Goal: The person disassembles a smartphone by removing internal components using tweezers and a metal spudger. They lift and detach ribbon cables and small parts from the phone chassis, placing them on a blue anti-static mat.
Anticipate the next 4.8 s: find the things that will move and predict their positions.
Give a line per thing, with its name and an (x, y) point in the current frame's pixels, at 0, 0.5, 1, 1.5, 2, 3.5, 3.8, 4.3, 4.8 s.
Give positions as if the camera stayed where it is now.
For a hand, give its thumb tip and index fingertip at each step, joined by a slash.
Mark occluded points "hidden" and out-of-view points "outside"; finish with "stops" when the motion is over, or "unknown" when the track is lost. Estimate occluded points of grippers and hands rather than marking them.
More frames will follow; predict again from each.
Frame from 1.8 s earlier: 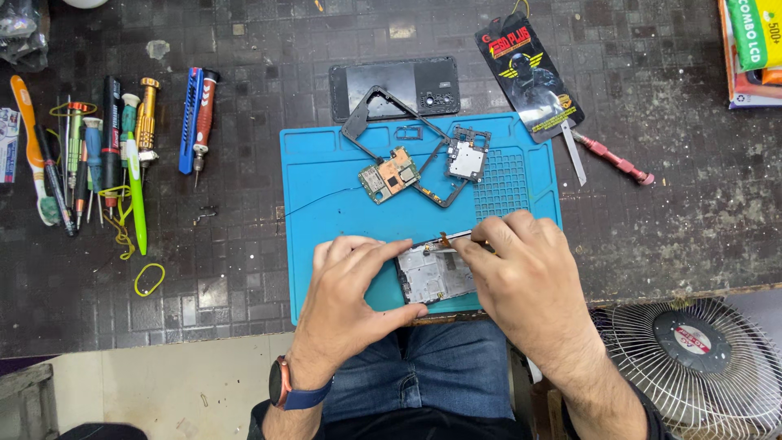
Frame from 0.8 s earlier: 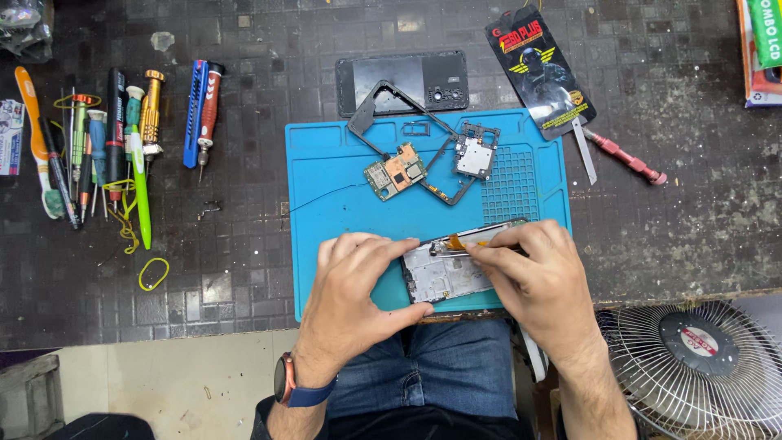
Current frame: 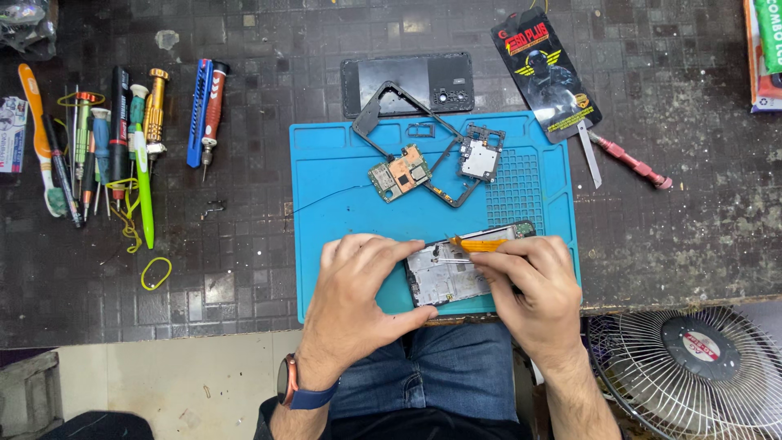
metal tweezers: (462, 260) (450, 279) (456, 283) (486, 272) (506, 263) (655, 268) (633, 278) (484, 297) (423, 288)
tiny black phone component: (435, 260) (422, 259) (408, 257) (392, 255) (383, 191) hidden hidden hidden hidden
left hand: (433, 316)/(418, 244) (425, 294)/(418, 269) (416, 290)/(413, 278) (395, 263)/(387, 251) (385, 204)/(374, 192) (399, 308)/(414, 240) (401, 304)/(415, 247) (415, 289)/(418, 277) (408, 286)/(411, 273)
right hand: (486, 268)/(479, 254) (475, 282)/(468, 274) (475, 283)/(473, 278) (499, 268)/(508, 265) (512, 262)/(527, 260) (618, 262)/(645, 257) (608, 268)/(621, 266) (461, 297)/(483, 283) (441, 305)/(444, 283)

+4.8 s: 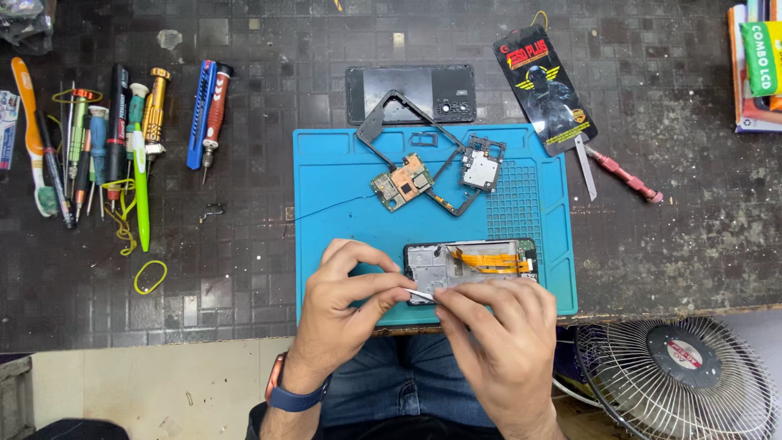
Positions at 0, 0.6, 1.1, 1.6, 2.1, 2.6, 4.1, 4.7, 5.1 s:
phone chassis with orange ribbon cables: (470, 269) (457, 271) (448, 271) (433, 272) (461, 266) (479, 261) (474, 273) stops
metal tweezers: (425, 296) (490, 246) (484, 244) (493, 231) (488, 234) (458, 235) (560, 259) stops
left hand: (410, 293)/(413, 280) (445, 342)/(418, 247) (441, 327)/(423, 253) (433, 313)/(421, 261) (433, 309)/(421, 251) (427, 307)/(421, 256) (421, 299)/(411, 277) (413, 293)/(414, 273) (406, 299)/(420, 272)
right hand: (442, 313)/(447, 292) (462, 281)/(450, 260) (452, 281)/(435, 263) (441, 282)/(431, 263) (439, 285)/(429, 269) (430, 295)/(426, 271) (534, 293)/(543, 259) (527, 284)/(535, 261) (526, 283)/(534, 261)

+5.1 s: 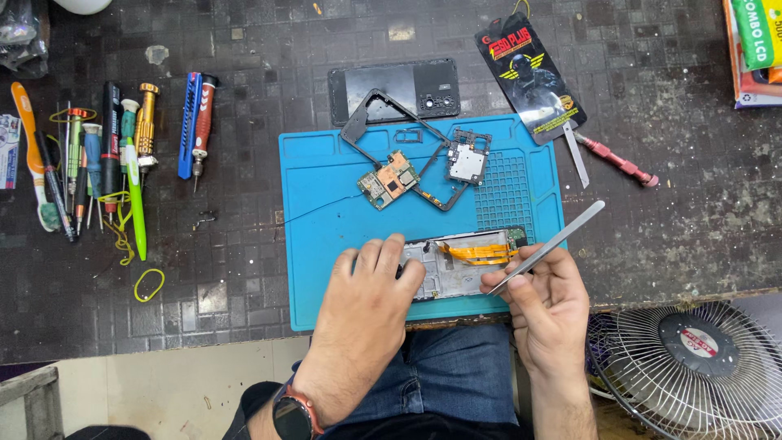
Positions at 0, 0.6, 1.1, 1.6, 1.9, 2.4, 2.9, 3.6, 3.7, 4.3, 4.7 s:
metal tweezers: (547, 247) (549, 250) (548, 251) (548, 254) (550, 255) (554, 261) (537, 293) (493, 305) (488, 309) (492, 279) (496, 265)
left hand: (394, 296)/(406, 268) (400, 289)/(395, 261) (376, 258)/(374, 249) (351, 199)/(341, 192) (344, 185)/(333, 181) (369, 210)/(358, 202) (432, 310)/(419, 233) (431, 307)/(421, 231) (431, 307)/(421, 231) (433, 308)/(421, 232) (433, 308)/(431, 247)
right hand: (515, 275)/(523, 251) (512, 276)/(523, 254) (513, 277)/(523, 255) (512, 279)/(522, 257) (514, 278)/(525, 259) (516, 280)/(528, 261) (493, 297)/(507, 284) (453, 295)/(467, 284) (449, 297)/(460, 287) (459, 291)/(464, 275) (464, 286)/(465, 267)

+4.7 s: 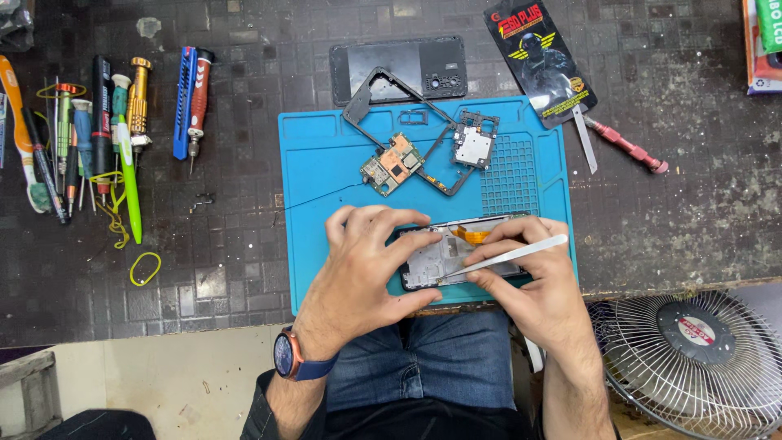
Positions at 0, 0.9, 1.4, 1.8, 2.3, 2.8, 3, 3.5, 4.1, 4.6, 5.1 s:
metal tweezers: (502, 258) (491, 246) (461, 272) (453, 282) stops
left hand: (437, 302)/(436, 239) (447, 279)/(442, 273) (446, 304)/(437, 259) (424, 311)/(413, 246) (425, 312)/(413, 247) (424, 310)/(413, 245) (425, 310)/(416, 244) stops
right hand: (469, 279)/(471, 260) (479, 274)/(474, 251) (484, 275)/(465, 261) (482, 282)/(462, 267) (483, 280)/(462, 263) (492, 282)/(472, 268) (494, 283)/(471, 268) (496, 299)/(471, 269) (487, 293)/(468, 270) (480, 287)/(469, 272) (485, 285)/(471, 269)

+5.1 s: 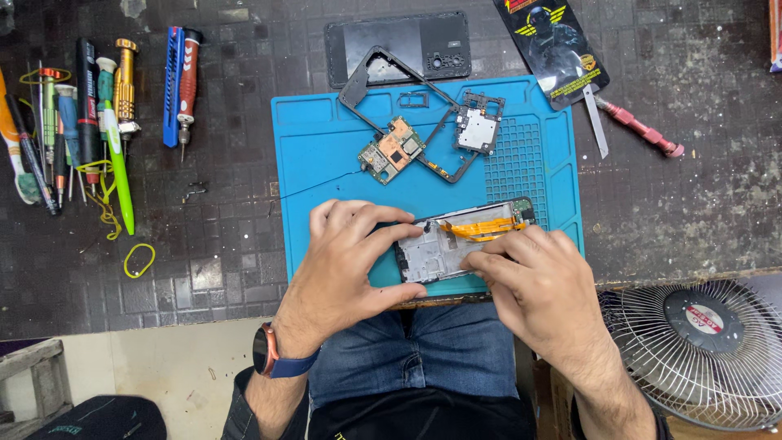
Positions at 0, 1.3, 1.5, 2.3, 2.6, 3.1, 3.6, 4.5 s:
metal tweezers: (459, 273) (492, 235) (493, 236) (492, 237) (492, 238) (494, 236) (495, 240) (494, 244)
left hand: (424, 298)/(416, 230) (434, 286)/(435, 275) (435, 284)/(435, 276) (440, 279)/(434, 275) (440, 276)/(431, 269) (436, 280)/(432, 274) (412, 258)/(407, 257) (346, 186)/(339, 177)
right hand: (487, 277)/(473, 260) (508, 241)/(510, 228) (508, 241)/(509, 228) unknown

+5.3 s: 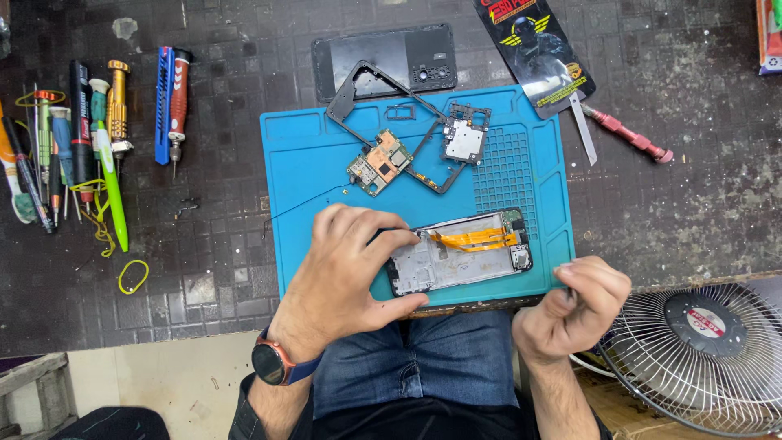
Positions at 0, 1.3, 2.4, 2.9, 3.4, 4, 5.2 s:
phone chassis with orange ribbon cables: (461, 252) (442, 256) stops
metal tweezers: (569, 291) (641, 297) (664, 266) (639, 290) (602, 298) (575, 283) (575, 237)
left hand: (424, 305)/(410, 242) (404, 297)/(399, 227) (409, 295)/(403, 232) stops
right hand: (558, 286)/(563, 269) (627, 285)/(640, 289) (622, 273)/(683, 261) (587, 282)/(601, 278) (547, 284)/(575, 277) (535, 277)/(548, 266) (554, 253)/(551, 243)

